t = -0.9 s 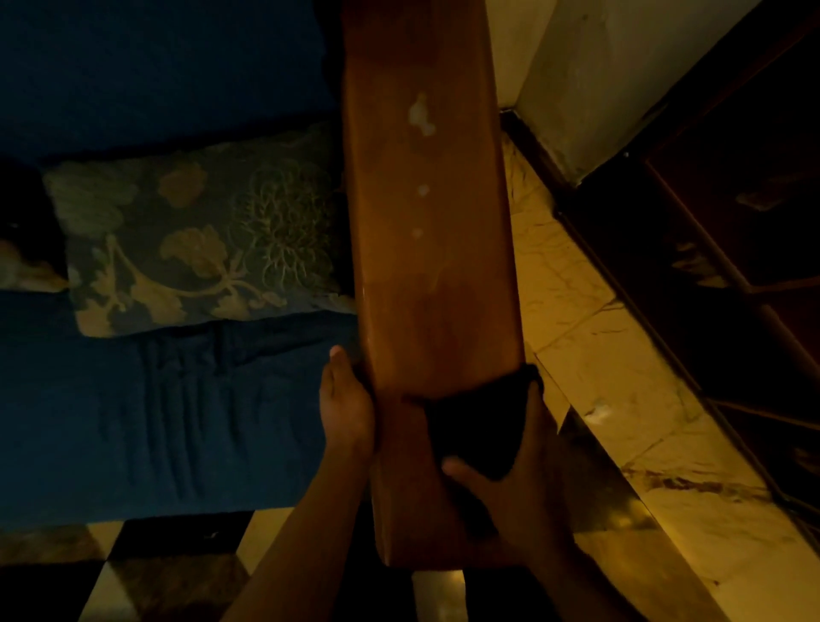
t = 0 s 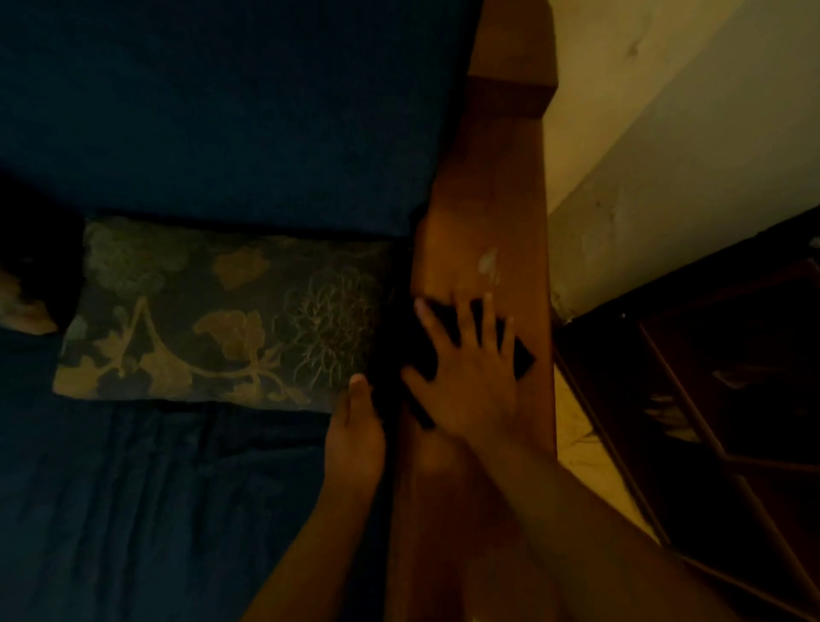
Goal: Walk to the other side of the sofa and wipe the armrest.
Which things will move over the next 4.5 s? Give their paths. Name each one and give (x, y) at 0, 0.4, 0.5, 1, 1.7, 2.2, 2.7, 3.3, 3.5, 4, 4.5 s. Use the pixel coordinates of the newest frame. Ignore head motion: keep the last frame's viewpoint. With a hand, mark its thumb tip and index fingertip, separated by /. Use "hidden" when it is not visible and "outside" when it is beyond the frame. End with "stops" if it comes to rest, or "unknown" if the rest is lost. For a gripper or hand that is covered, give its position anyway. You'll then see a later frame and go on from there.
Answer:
dark blue cloth: (464, 349) (529, 203) (520, 227) (518, 181) (461, 407) outside outside hidden hidden hidden hidden
left hand: (358, 368)/(376, 371) (406, 302)/(420, 325) (396, 296)/(412, 326) (390, 316)/(415, 346) outside outside outside unknown
right hand: (408, 346)/(436, 285) (517, 208)/(550, 202) (504, 225)/(547, 217) (502, 203)/(523, 176) (455, 421)/(416, 382) outside outside unknown

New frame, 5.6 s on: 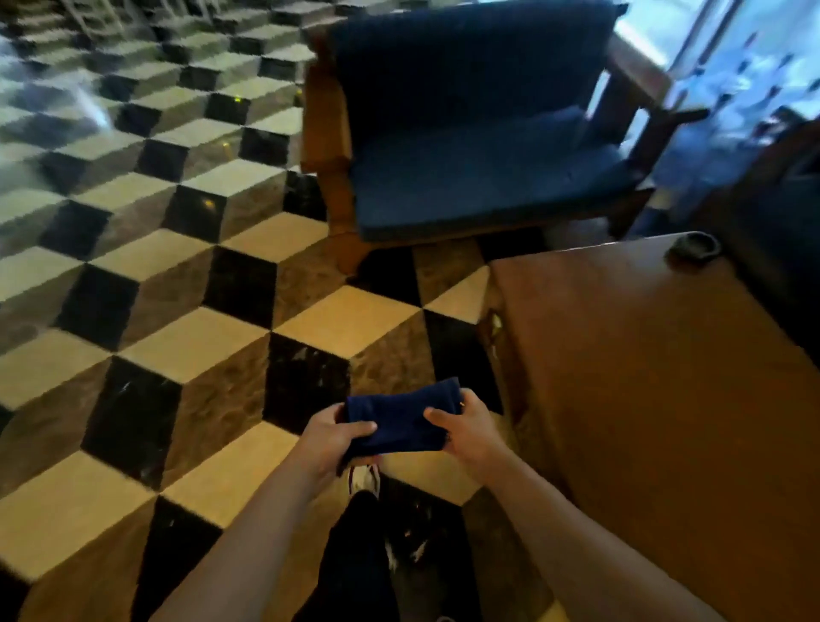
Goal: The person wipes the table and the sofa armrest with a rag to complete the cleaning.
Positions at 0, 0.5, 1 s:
dark blue cloth: (401, 421) (488, 285) (545, 261)
left hand: (379, 422)/(375, 404) (465, 274)/(467, 269) (531, 243)/(535, 242)
right hand: (429, 408)/(438, 392) (508, 294)/(516, 281) (552, 272)/(562, 270)

